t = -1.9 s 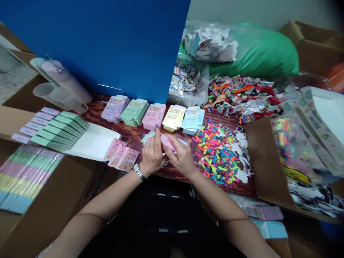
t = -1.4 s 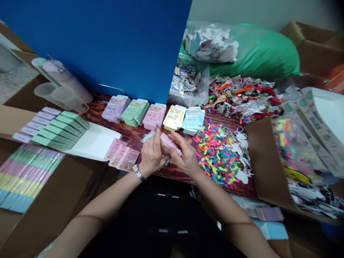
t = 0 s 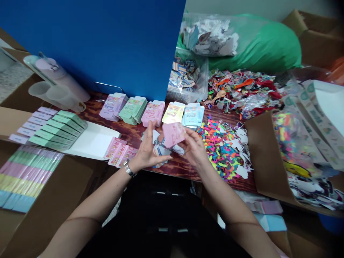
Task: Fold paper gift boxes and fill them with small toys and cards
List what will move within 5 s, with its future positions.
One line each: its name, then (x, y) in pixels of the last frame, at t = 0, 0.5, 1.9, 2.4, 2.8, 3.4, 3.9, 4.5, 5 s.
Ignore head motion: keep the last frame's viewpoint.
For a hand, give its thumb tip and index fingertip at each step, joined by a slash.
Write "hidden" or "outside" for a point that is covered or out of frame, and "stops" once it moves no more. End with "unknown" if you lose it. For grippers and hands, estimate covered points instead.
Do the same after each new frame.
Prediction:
pink paper gift box: (174, 134) (162, 142) (179, 146) (180, 147) (183, 146) (187, 147) (192, 149) (194, 148) (196, 151)
left hand: (173, 158)/(153, 123) (169, 151)/(162, 132) (181, 155)/(176, 138) (181, 156)/(177, 138) (185, 154)/(181, 137) (187, 153)/(186, 138) (196, 156)/(191, 141) (197, 153)/(192, 142) (200, 160)/(193, 143)
right hand: (182, 135)/(179, 130) (181, 150)/(182, 135) (224, 131)/(228, 129) (217, 133)/(218, 130) (217, 133)/(219, 139) (196, 150)/(192, 147) (222, 125)/(222, 124) (221, 119)/(221, 117) (226, 125)/(221, 124)

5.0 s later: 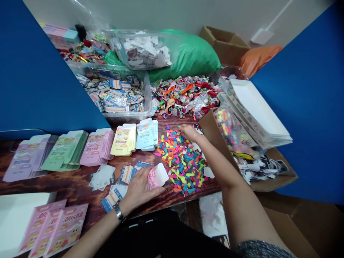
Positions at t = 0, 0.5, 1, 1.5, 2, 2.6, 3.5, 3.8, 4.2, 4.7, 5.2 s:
pink paper gift box: (156, 177) (158, 174) (138, 173) (97, 222) outside (73, 247) (92, 248) outside outside outside outside
bunch of pale die-cut cards: (102, 177) (102, 177) (102, 177) (102, 177) (102, 177) (102, 177) (102, 177) (102, 177) (102, 177) (102, 177) (117, 174)
small toy keychain: hidden (186, 116) (170, 132) (137, 172) hidden hidden hidden hidden hidden hidden hidden
left hand: (162, 187)/(153, 167) (162, 189)/(154, 165) (149, 174)/(139, 159) (140, 186)/(124, 167) (125, 190)/(102, 171) (132, 195)/(109, 173) (140, 202)/(130, 183) (137, 202)/(121, 184) (136, 197)/(119, 178) (120, 215)/(101, 193) (86, 221)/(70, 204)
right hand: (183, 132)/(179, 131) (185, 118)/(185, 117) (169, 134)/(170, 132) (142, 178)/(135, 174) (155, 180)/(154, 175) (167, 179)/(167, 173) (140, 195)/(135, 189) (135, 197)/(127, 191) (133, 195)/(126, 192) (123, 193)/(117, 182) (111, 199)/(104, 188)

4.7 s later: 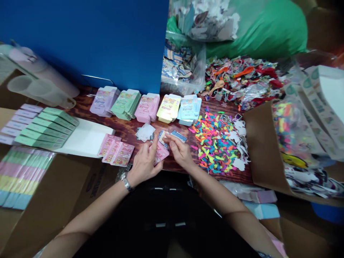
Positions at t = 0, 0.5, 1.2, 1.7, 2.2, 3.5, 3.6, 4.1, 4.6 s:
pink paper gift box: (161, 153) (125, 150) (130, 152) stops
pink paper gift box: (147, 107) (147, 107) (147, 107) (150, 103) (162, 117) (166, 134) (167, 133) (164, 133) (168, 135)
bunch of pale die-cut cards: (145, 132) (155, 134) (178, 132) (178, 131) hidden hidden hidden (180, 128) (180, 128)
blue and beige striped card: (178, 136) (178, 136) (173, 141) (173, 142) (174, 148) (174, 148) (174, 148) hidden hidden
left hand: (160, 158)/(155, 136) (135, 155)/(129, 138) (155, 120)/(145, 106) (157, 109)/(149, 96) (165, 126)/(149, 102) (166, 141)/(165, 123) (166, 141)/(163, 122) (164, 142)/(159, 118) (169, 143)/(168, 121)
right hand: (168, 143)/(163, 134) (148, 150)/(144, 141) (171, 149)/(167, 141) (171, 148)/(169, 139) (172, 129)/(173, 115) (172, 132)/(171, 129) (171, 134)/(171, 130) (173, 137)/(168, 127) (176, 135)/(176, 127)

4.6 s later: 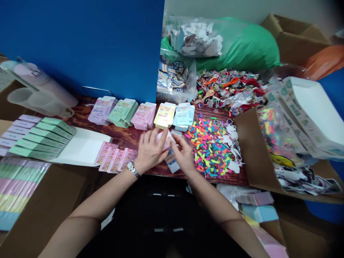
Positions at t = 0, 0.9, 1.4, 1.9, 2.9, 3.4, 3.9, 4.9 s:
pink paper gift box: (165, 140) (161, 142) (163, 144) (167, 147) (173, 144) (178, 146) (179, 147) (188, 147)
left hand: (167, 148)/(165, 128) (167, 155)/(158, 131) (169, 164)/(161, 133) (172, 163)/(164, 136) (175, 153)/(167, 137) (180, 154)/(173, 139) (181, 156)/(174, 140) (184, 155)/(183, 139)

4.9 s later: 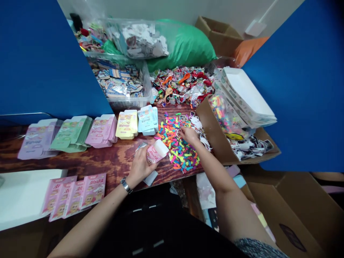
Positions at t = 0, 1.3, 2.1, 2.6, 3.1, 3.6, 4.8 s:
pink paper gift box: (156, 152) (150, 144) (150, 143) (142, 150) (136, 155) (133, 159) (92, 186)
small toy keychain: hidden (175, 102) (175, 109) (144, 141) hidden hidden hidden
left hand: (156, 161)/(150, 146) (152, 154)/(145, 139) (154, 153)/(147, 139) (150, 157)/(140, 142) (149, 164)/(135, 141) (146, 164)/(135, 147) (110, 187)/(99, 172)
right hand: (181, 132)/(181, 131) (172, 104)/(175, 103) (175, 108)/(175, 107) (148, 143)/(143, 139) (146, 152)/(142, 149) (146, 153)/(139, 148) (110, 142)/(103, 129)

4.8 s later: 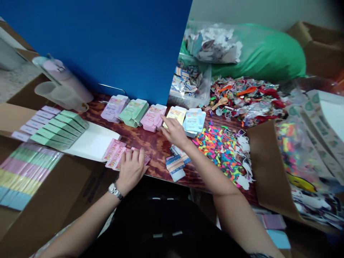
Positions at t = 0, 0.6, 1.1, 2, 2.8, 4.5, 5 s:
pink paper gift box: (141, 157) (133, 153) (138, 159) stops
pink paper gift box: (153, 116) (152, 117) (160, 133) (170, 142) (169, 150) (183, 153) (187, 153)
left hand: (147, 164)/(144, 148) (144, 158)/(152, 146) (167, 140)/(154, 125) (172, 150)/(166, 128) (179, 158)/(168, 131) (183, 160)/(179, 143) (187, 161)/(184, 144)
right hand: (161, 128)/(159, 116) (154, 114)/(153, 104) (162, 134)/(162, 125) (175, 143)/(172, 140) (179, 146)/(178, 140) (237, 130)/(240, 128) (243, 131)/(240, 130)

